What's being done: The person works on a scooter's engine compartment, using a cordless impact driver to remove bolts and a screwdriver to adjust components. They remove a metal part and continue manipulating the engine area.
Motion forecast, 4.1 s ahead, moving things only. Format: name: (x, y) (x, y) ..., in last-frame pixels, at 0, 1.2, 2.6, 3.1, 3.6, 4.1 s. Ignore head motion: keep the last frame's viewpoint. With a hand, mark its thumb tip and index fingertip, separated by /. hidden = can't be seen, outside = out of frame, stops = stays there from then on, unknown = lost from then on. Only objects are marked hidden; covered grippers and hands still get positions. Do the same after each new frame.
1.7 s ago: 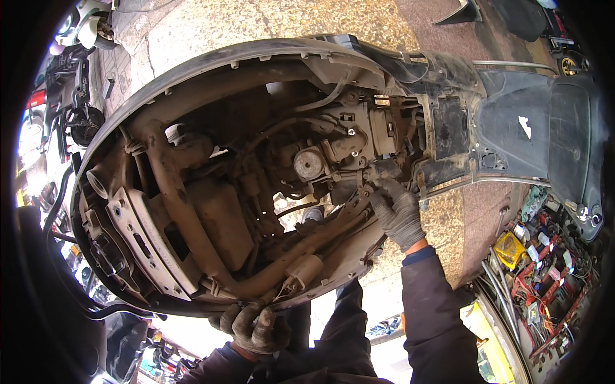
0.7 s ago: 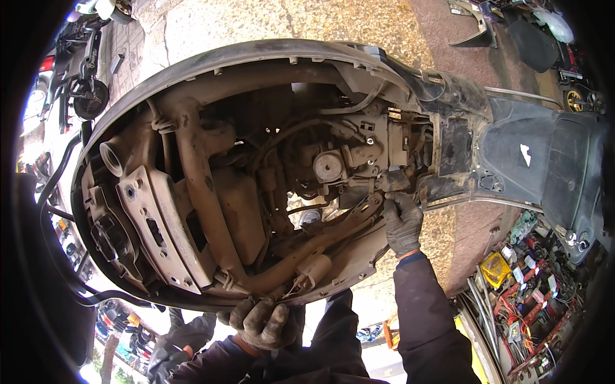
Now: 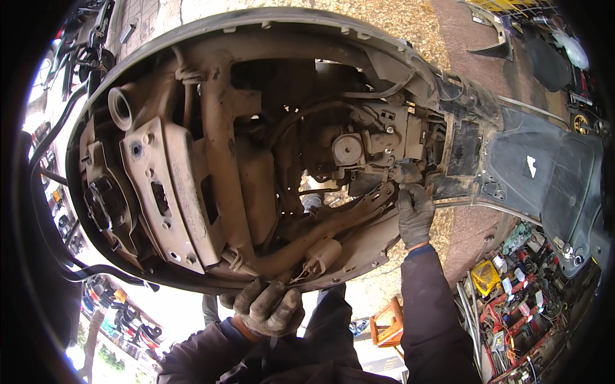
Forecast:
left hand: (294, 298)/(299, 292) (286, 282)/(287, 271) (282, 285)/(291, 274) (288, 293)/(294, 276) (287, 291)/(292, 277) (289, 294)/(289, 278)
right hand: (402, 191)/(399, 189) (403, 178)/(403, 170) (399, 183)/(399, 179) stops

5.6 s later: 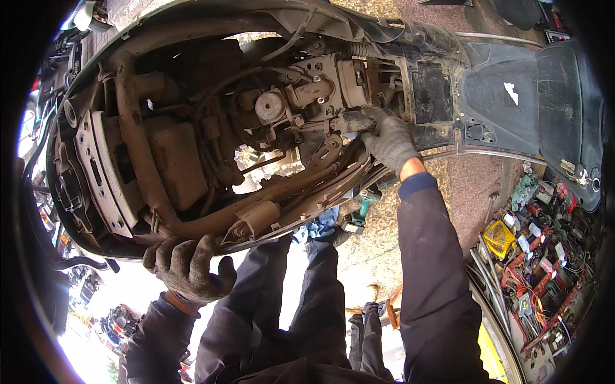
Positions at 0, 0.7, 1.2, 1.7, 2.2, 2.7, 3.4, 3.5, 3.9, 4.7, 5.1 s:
green cordless impact driver: (363, 206) (363, 206) (363, 206) (363, 206) (363, 206) (361, 203) (355, 205) (363, 214) (418, 260) (438, 301) (448, 299)
long steel socket extension: hidden hidden hidden hidden hidden (325, 171) (321, 177) (333, 190) (388, 231) (421, 279) (433, 279)
left hand: (221, 259)/(209, 235) (223, 261)/(210, 234) (222, 264)/(210, 238) (223, 266)/(208, 237) (207, 258)/(183, 233) unknown
right hand: (369, 136)/(367, 111) (348, 133)/(349, 109) (376, 142)/(381, 129) (369, 143)/(369, 124) (399, 200)/(400, 201) (357, 213)/(366, 207) (352, 213)/(355, 209) (357, 224)/(359, 225) (406, 264)/(404, 258) (425, 300)/(426, 288) (430, 298)/(429, 281)

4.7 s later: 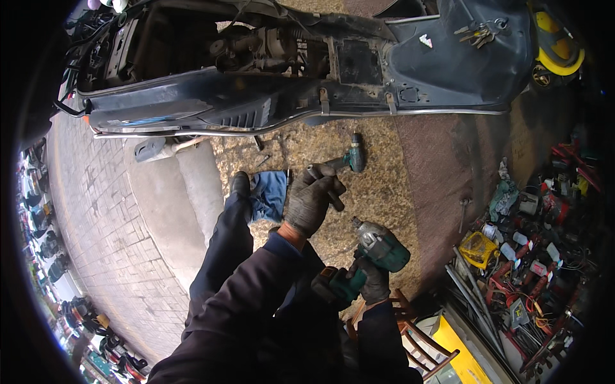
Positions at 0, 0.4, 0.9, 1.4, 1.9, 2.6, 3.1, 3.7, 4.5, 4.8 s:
green cordless impact driver: (373, 256) (378, 238) (372, 147) (368, 81) (364, 66) (356, 64) (343, 53) stops
long steel socket extension: (325, 188) (330, 171) (324, 115) (331, 75) (323, 66) (312, 64) (306, 60) (306, 56) stops
left hand: (328, 176)/(331, 172) (325, 150)/(330, 149) (317, 99)/(321, 100) (329, 66)/(336, 68) (338, 63)/(330, 61) (333, 84)/(324, 75) (324, 74)/(319, 77) (308, 63)/(317, 67) (300, 66)/(308, 69) (301, 60)/(304, 65)
right hand: (358, 261)/(360, 249) (357, 244)/(358, 229) (360, 176)/(360, 168) (366, 111)/(363, 113) (366, 89)/(358, 95) (354, 86)/(351, 83) (339, 72)/(338, 77) (341, 70)/(340, 77) stops

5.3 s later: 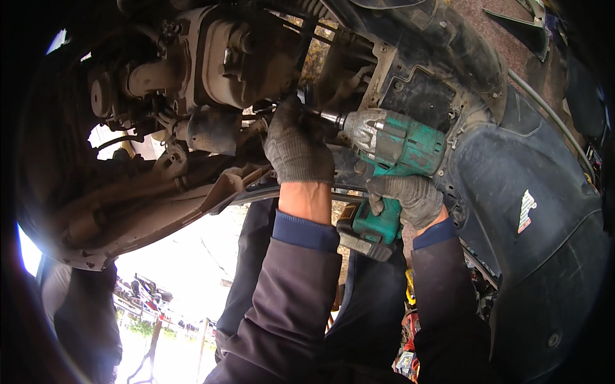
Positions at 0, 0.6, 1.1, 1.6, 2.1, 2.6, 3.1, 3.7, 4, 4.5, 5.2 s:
green cordless impact driver: (392, 152) (405, 170) (379, 201) (387, 245) (425, 217) (423, 202) (426, 188) stops
long steel socket extension: (322, 114) (334, 126) (327, 147) (346, 187) (432, 174) (433, 140) (438, 126) stops
small steel bolt: hidden (299, 110) hidden hidden hidden (427, 94) (434, 87) stops
left hand: (285, 101)/(293, 98) (272, 100)/(292, 100) (273, 87)/(290, 84) (310, 120)/(320, 123) (428, 114)/(418, 110) (367, 139)/(359, 124) (282, 134)/(276, 121) (269, 127)/(274, 114) (282, 126)/(287, 113) (284, 132)/(282, 118) (282, 133)/(280, 133)
right hand: (372, 183)/(366, 170) (386, 202)/(374, 185) (350, 226)/(349, 191) (368, 243)/(369, 218) (407, 227)/(400, 203) (419, 206)/(409, 185) (312, 166)/(309, 130) (281, 133)/(272, 106) (281, 127)/(272, 106) (281, 126)/(273, 111) (277, 138)/(270, 113)

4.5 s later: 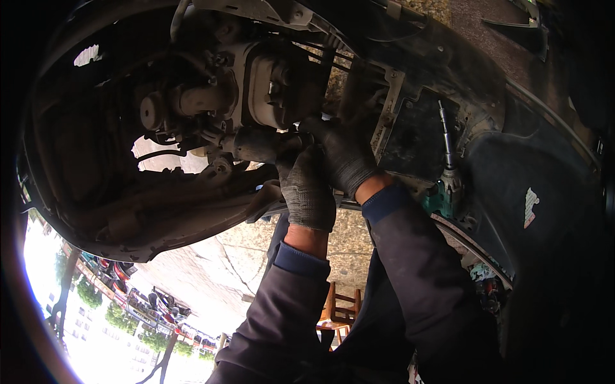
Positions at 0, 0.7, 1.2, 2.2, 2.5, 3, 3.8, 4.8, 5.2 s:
left hand: (314, 149)/(312, 137) (312, 150)/(309, 151) (337, 177)/(333, 162) (208, 277)/(211, 273) (205, 285)/(202, 288) (318, 321)/(313, 323) (395, 359)/(394, 358) (402, 371)/(404, 367) (410, 358)/(408, 359)
right hand: (311, 144)/(304, 131) (307, 154)/(301, 133) (367, 159)/(362, 142) (397, 330)/(398, 322) (368, 343)/(370, 338) (349, 358)/(353, 353) (392, 354)/(391, 351) (394, 348)/(393, 345) (409, 355)/(409, 354)

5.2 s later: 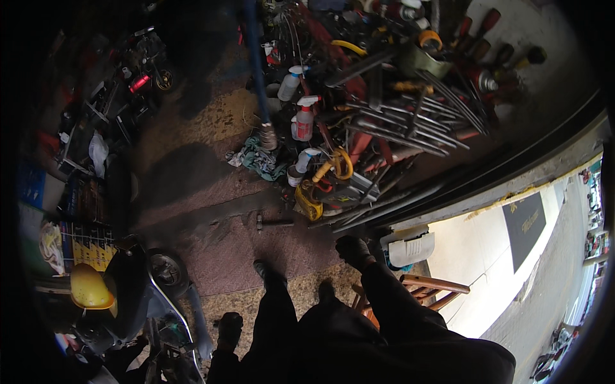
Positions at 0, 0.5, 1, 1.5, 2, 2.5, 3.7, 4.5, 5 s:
yellow-handled screwdriver: hidden hidden hidden hidden hidden hidden (156, 358) (164, 346) (170, 345)
left hand: (239, 318)/(239, 321) (184, 268)/(183, 271) (190, 243)/(192, 243) (185, 242)/(183, 243) (197, 288)/(200, 291) (192, 306)/(194, 307) (154, 366)/(157, 362) (177, 355)/(180, 355) (178, 357)/(183, 358)
right hand: (338, 250)/(339, 249) (283, 220)/(288, 216) (312, 170)/(314, 161) (375, 49)/(373, 50) (257, 122)/(257, 117) (224, 167)/(220, 157) (162, 358)/(163, 359) (163, 345)/(163, 342) (168, 345)/(168, 340)

